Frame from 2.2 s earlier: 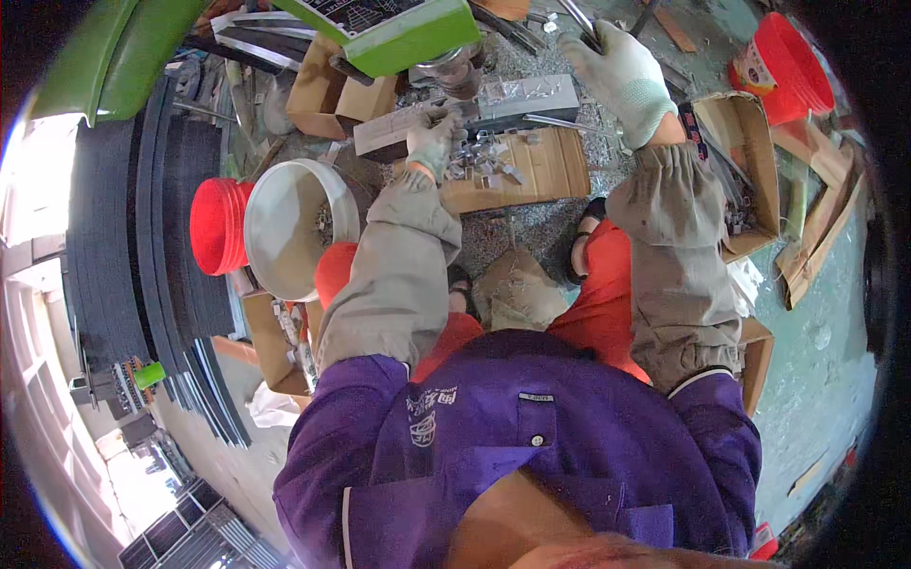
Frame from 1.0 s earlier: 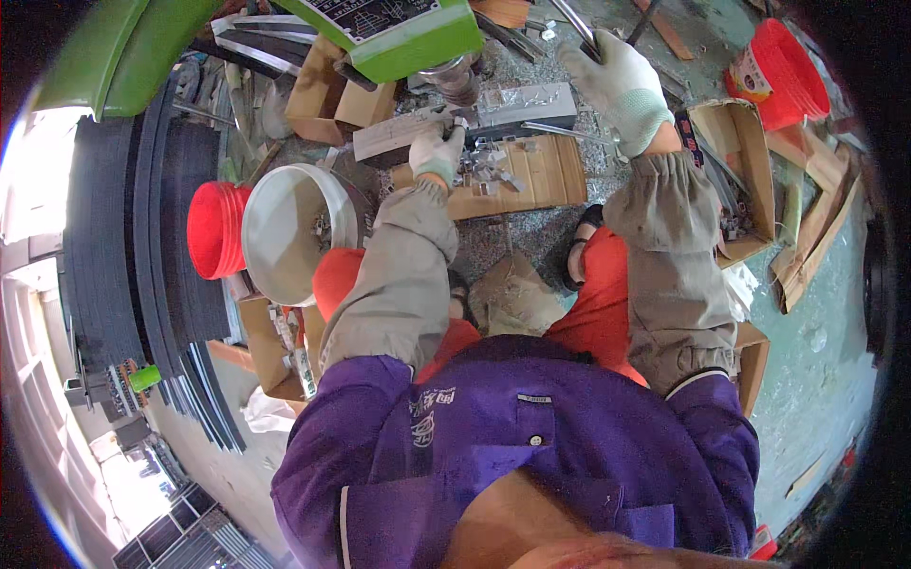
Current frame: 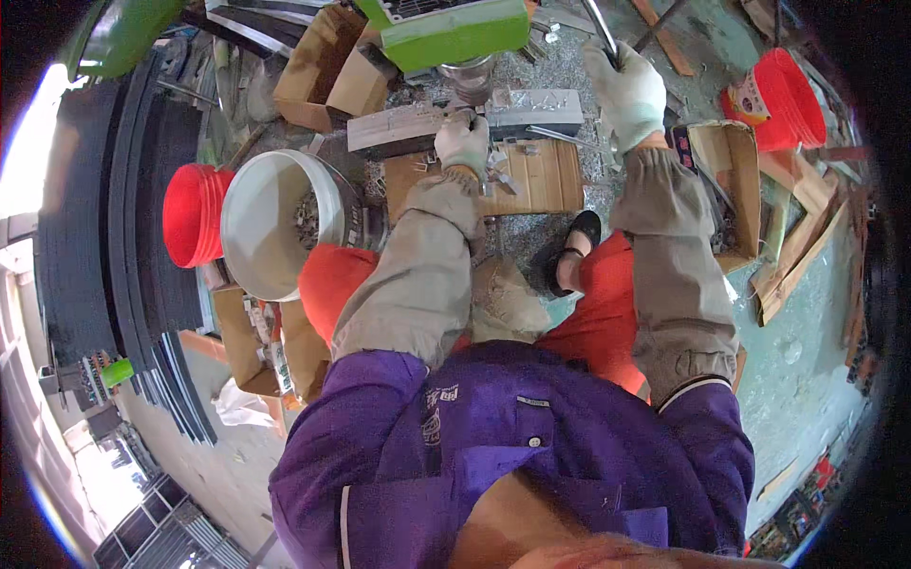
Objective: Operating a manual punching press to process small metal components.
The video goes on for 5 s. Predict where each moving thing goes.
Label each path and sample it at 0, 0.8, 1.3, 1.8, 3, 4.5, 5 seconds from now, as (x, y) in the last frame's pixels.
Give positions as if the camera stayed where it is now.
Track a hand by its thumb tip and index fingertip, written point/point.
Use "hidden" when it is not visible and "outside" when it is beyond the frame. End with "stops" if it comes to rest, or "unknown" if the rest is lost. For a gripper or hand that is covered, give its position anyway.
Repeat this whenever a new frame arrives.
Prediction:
steel press lever handle: (599, 28) (611, 22) (632, 9) hidden (622, 32) (612, 24) (616, 23)
small metal bracket: (468, 115) (469, 120) (264, 282) hidden hidden hidden hidden
left hand: (484, 117)/(474, 120) (473, 114)/(463, 123) (267, 274)/(269, 269) (252, 305)/(246, 292) (413, 167)/(403, 164) (477, 118)/(469, 120) (483, 114)/(478, 120)
right hand: (587, 47)/(597, 54) (603, 60)/(624, 68) (628, 49)/(638, 46) (628, 51)/(644, 39) (592, 62)/(616, 69) (607, 70)/(622, 73) (616, 70)/(631, 76)

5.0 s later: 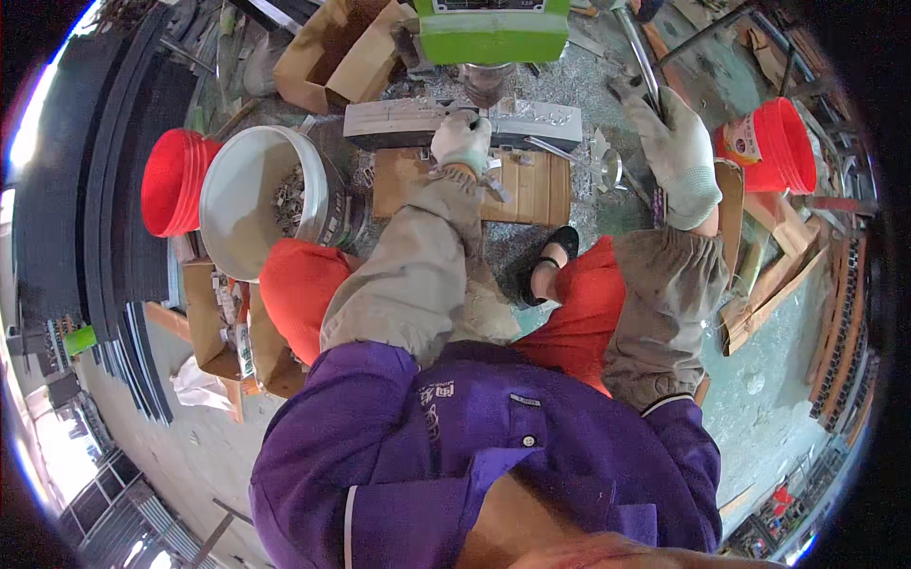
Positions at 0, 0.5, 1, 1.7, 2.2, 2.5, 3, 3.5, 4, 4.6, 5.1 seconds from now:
steel press lever handle: (639, 54) (632, 51) (627, 41) (644, 47) (661, 52) (640, 52) (647, 75) (644, 100) (633, 93) (636, 70) (634, 61)
small metal bracket: (473, 118) (473, 119) (482, 116) (342, 119) hidden hidden hidden hidden hidden hidden hidden
small metal bracket: hidden hidden hidden hidden hidden hidden hidden hidden (448, 178) (466, 121) (471, 117)
left hand: (485, 118)/(478, 123) (485, 121)/(480, 122) (489, 122)/(483, 121) (360, 122)/(355, 121) (230, 294)/(228, 290) (233, 236)/(230, 225) (436, 182)/(426, 182) (478, 196)/(469, 189) (464, 191)/(452, 184) (469, 124)/(460, 123) (486, 122)/(477, 122)
right hand: (630, 98)/(641, 105) (621, 84)/(627, 94) (603, 60)/(612, 71) (633, 87)/(636, 89) (647, 84)/(649, 84) (626, 86)/(640, 83) (624, 90)/(637, 91) (621, 94)/(634, 101) (612, 89)/(629, 94) (616, 93)/(630, 93) (627, 100)/(634, 103)

